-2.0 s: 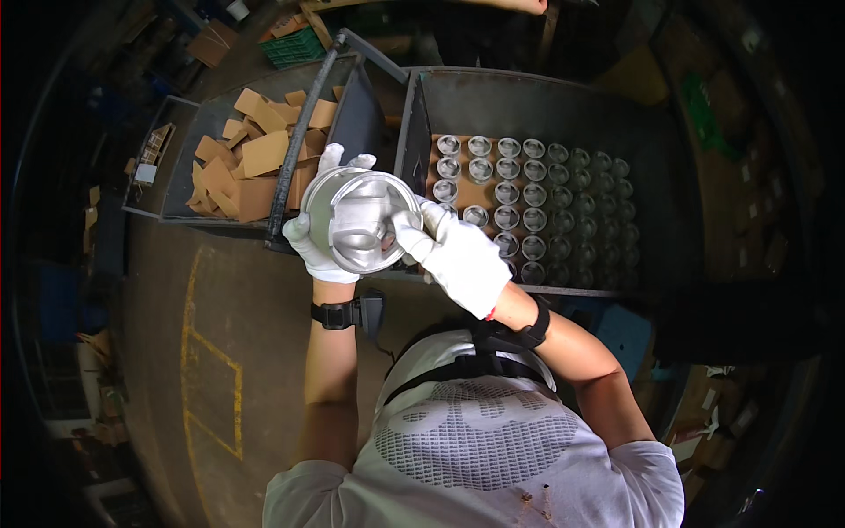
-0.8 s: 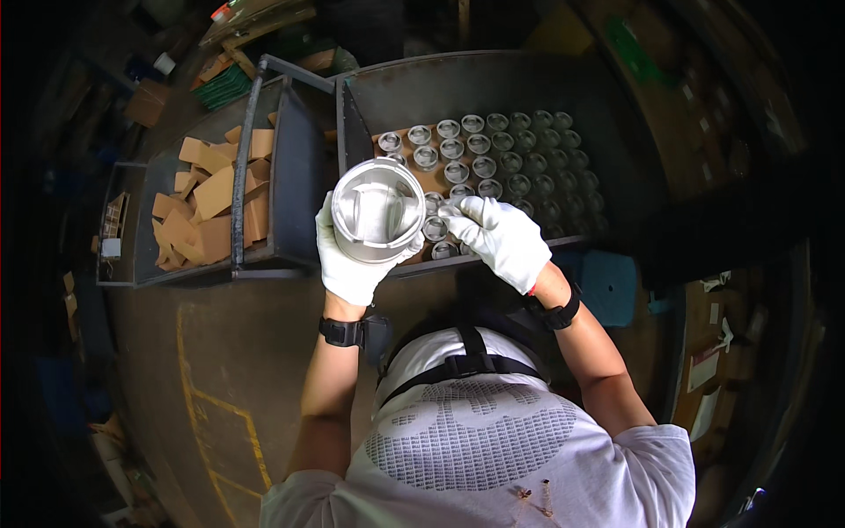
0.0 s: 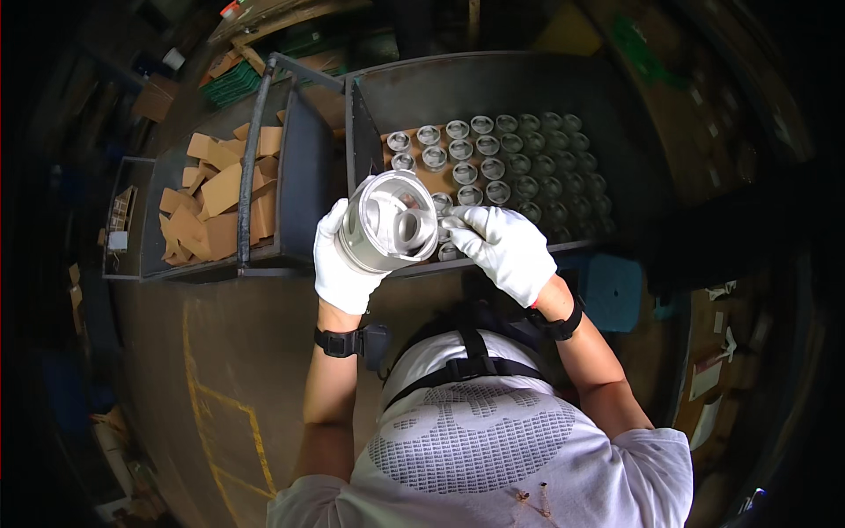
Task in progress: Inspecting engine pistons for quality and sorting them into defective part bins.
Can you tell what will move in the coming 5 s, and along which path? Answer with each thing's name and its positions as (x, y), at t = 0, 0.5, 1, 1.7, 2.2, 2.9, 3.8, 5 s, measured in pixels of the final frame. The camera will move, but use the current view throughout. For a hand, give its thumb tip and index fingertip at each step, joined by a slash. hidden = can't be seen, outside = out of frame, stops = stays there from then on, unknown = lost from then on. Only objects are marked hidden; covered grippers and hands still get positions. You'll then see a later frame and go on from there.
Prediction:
silver engine piston: (389, 220) (427, 233) (460, 211) (470, 192) (472, 191) (458, 202) (463, 218) (590, 312)
left hand: (337, 201)/(383, 187) (387, 203)/(422, 186) (427, 176)/(464, 176) (433, 145)/(474, 152) (451, 142)/(481, 156) (439, 149)/(475, 154) (434, 164)/(478, 178) (595, 322)/(599, 296)
right hand: (456, 236)/(459, 223) (432, 199)/(444, 186) (474, 182)/(485, 180) (498, 186)/(502, 204) (537, 208)/(525, 217) (543, 240)/(539, 244) (535, 287)/(539, 284) (666, 349)/(658, 352)

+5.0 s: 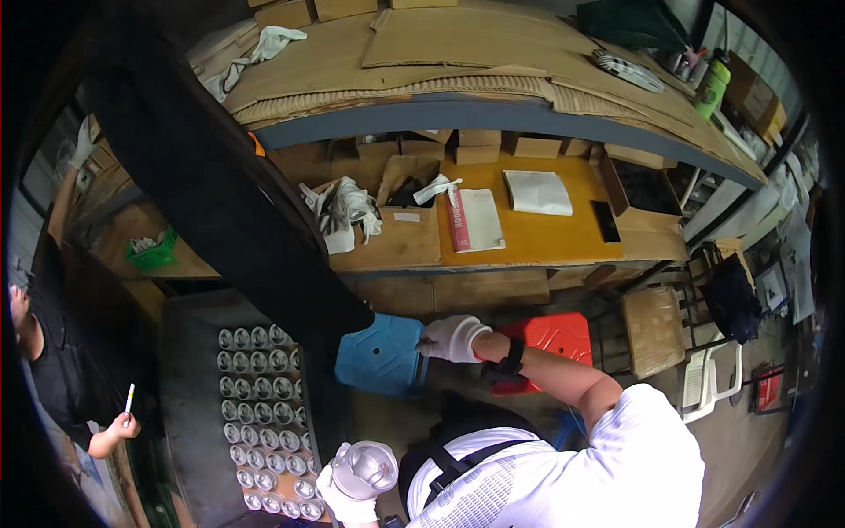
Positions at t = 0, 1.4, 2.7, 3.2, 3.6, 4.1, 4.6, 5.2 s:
silver engine piston: (364, 470) (365, 429) (361, 494) (334, 502) (251, 519) outside outside outside
black marker pen: hidden hidden (246, 251) (276, 376) (288, 366) (305, 425) (399, 491) (383, 520)
left hand: (373, 467)/(351, 453) (377, 426)/(356, 430) (357, 503)/(349, 502) (372, 521)/(352, 520) (244, 484)/(216, 496) outside/(298, 517) outside/(307, 519) outside
right hand: (417, 352)/(426, 345) (411, 198)/(413, 194) (246, 295)/(243, 283) (279, 388)/(284, 380) (260, 373)/(276, 375) (284, 415)/(283, 424) (417, 494)/(400, 497) (419, 519)/(404, 509)

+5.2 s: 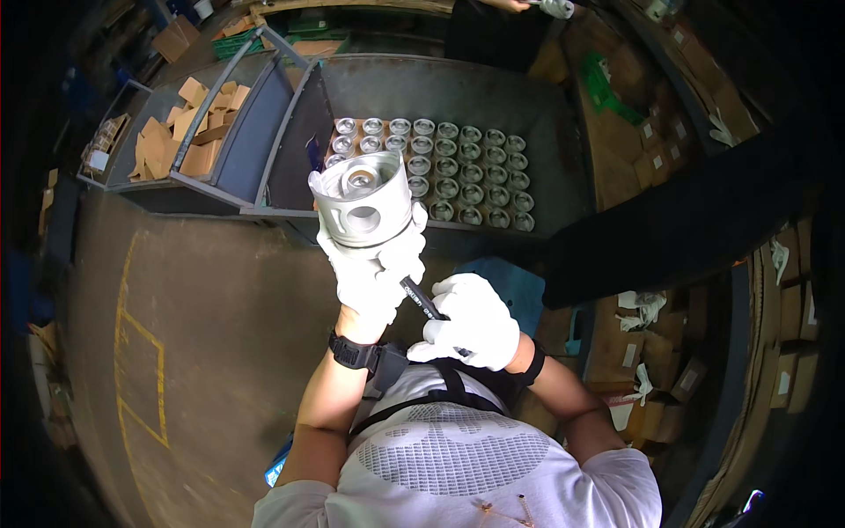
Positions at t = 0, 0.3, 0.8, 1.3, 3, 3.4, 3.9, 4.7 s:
silver engine piston: (362, 199) (344, 186) (339, 232) (361, 252) (368, 263) (307, 203) (297, 222) (308, 222)
black marker pen: (433, 313) (442, 288) (514, 274) (499, 282) (463, 298) (442, 330) (412, 327) (425, 306)
left hand: (331, 210)/(409, 193) (314, 203)/(395, 177) (290, 216)/(358, 195) (285, 230)/(346, 208) (299, 238)/(357, 208) (277, 214)/(356, 184) (282, 232)/(345, 201) (268, 253)/(346, 204)
right hand: (419, 349)/(436, 336) (439, 319)/(443, 316) (525, 267)/(506, 259) (508, 281)/(506, 266) (450, 306)/(458, 297) (433, 344)/(435, 331) (411, 349)/(409, 334) (432, 318)/(427, 298)

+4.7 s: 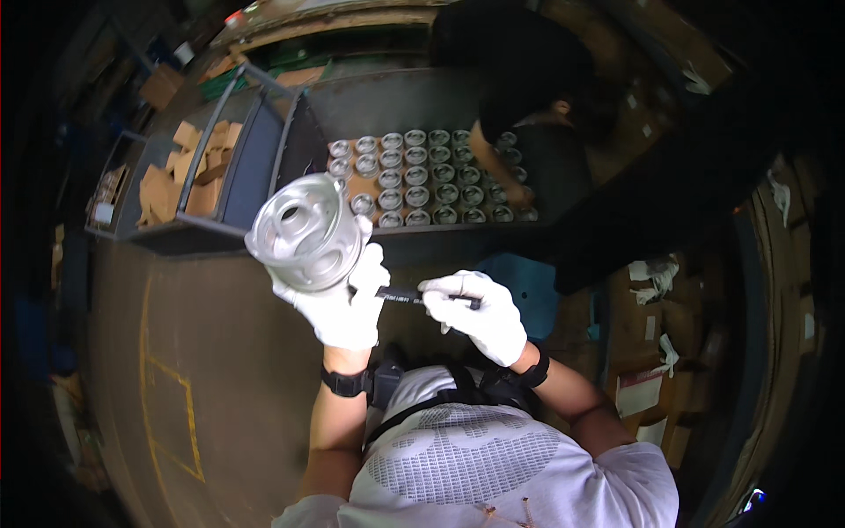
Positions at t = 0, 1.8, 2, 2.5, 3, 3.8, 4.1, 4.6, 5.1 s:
silver engine piston: (305, 234) (572, 265) (540, 248) (377, 315) (334, 355) (269, 313) (233, 326) (211, 275) (169, 293)
black marker pen: (422, 298) (541, 329) (603, 304) hidden hidden hidden hidden hidden hidden
left hand: (272, 265)/(338, 213) (556, 272)/(566, 249) (526, 239)/(540, 233) (391, 313)/(385, 290) (316, 361)/(335, 343) (271, 314)/(286, 299) (208, 321)/(242, 307) (199, 340)/(217, 336) (169, 370)/(182, 368)
right hand: (432, 309)/(426, 292) (543, 344)/(534, 336) (618, 318)/(602, 317) (635, 324)/(637, 323) (669, 317)/(673, 325) (280, 338)/(290, 335) (238, 339)/(251, 330) (210, 284)/(222, 273) (167, 297)/(177, 288)

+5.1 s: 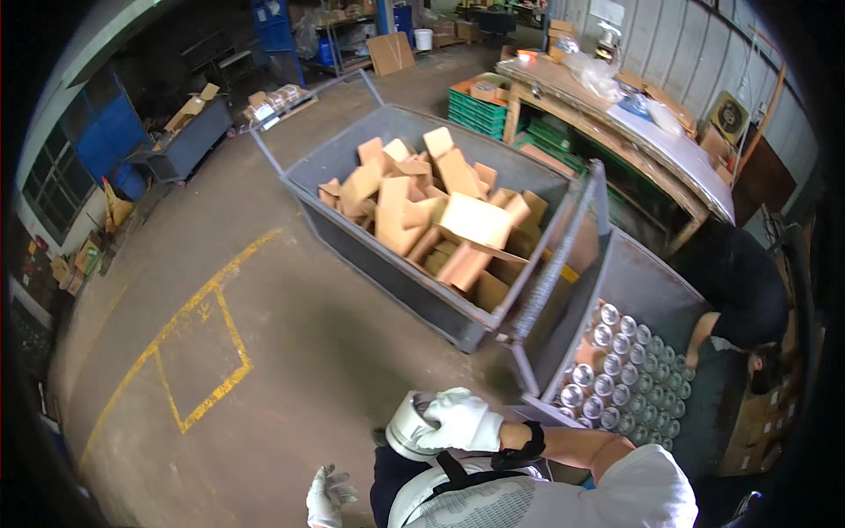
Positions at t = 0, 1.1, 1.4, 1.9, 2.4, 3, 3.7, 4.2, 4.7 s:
silver engine piston: (419, 426) (219, 189) (222, 180) (226, 131) (245, 100) (288, 58) (352, 30) (397, 28) (424, 18)
left hand: (320, 472)/(332, 467) (179, 276)/(188, 280) (173, 239)/(180, 247) (191, 156)/(198, 164) (243, 98)/(253, 101) (288, 50)/(301, 52) (346, 25)/(361, 28) (400, 27)/(404, 29) (422, 18)/(426, 19)
right hand: (421, 439)/(433, 424) (226, 172)/(226, 185) (226, 163)/(231, 172) (238, 121)/(233, 124) (237, 98)/(246, 100) (296, 60)/(298, 61) (359, 36)/(361, 37) (394, 29)/(395, 28) (431, 16)/(428, 19)

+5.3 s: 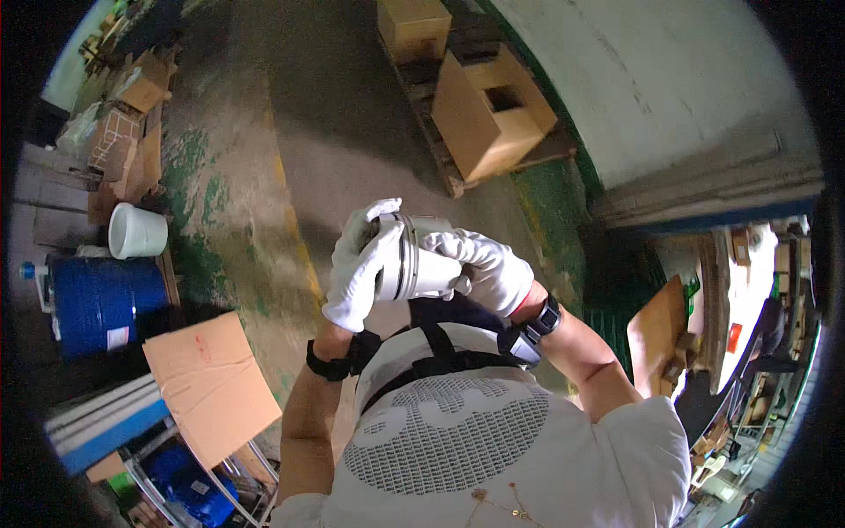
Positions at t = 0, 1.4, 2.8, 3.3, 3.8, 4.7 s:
silver engine piston: (419, 259) outside outside outside outside outside
left hand: (394, 231)/(392, 206) outside outside outside outside outside
right hand: (444, 242)/(422, 252) outside outside outside outside outside

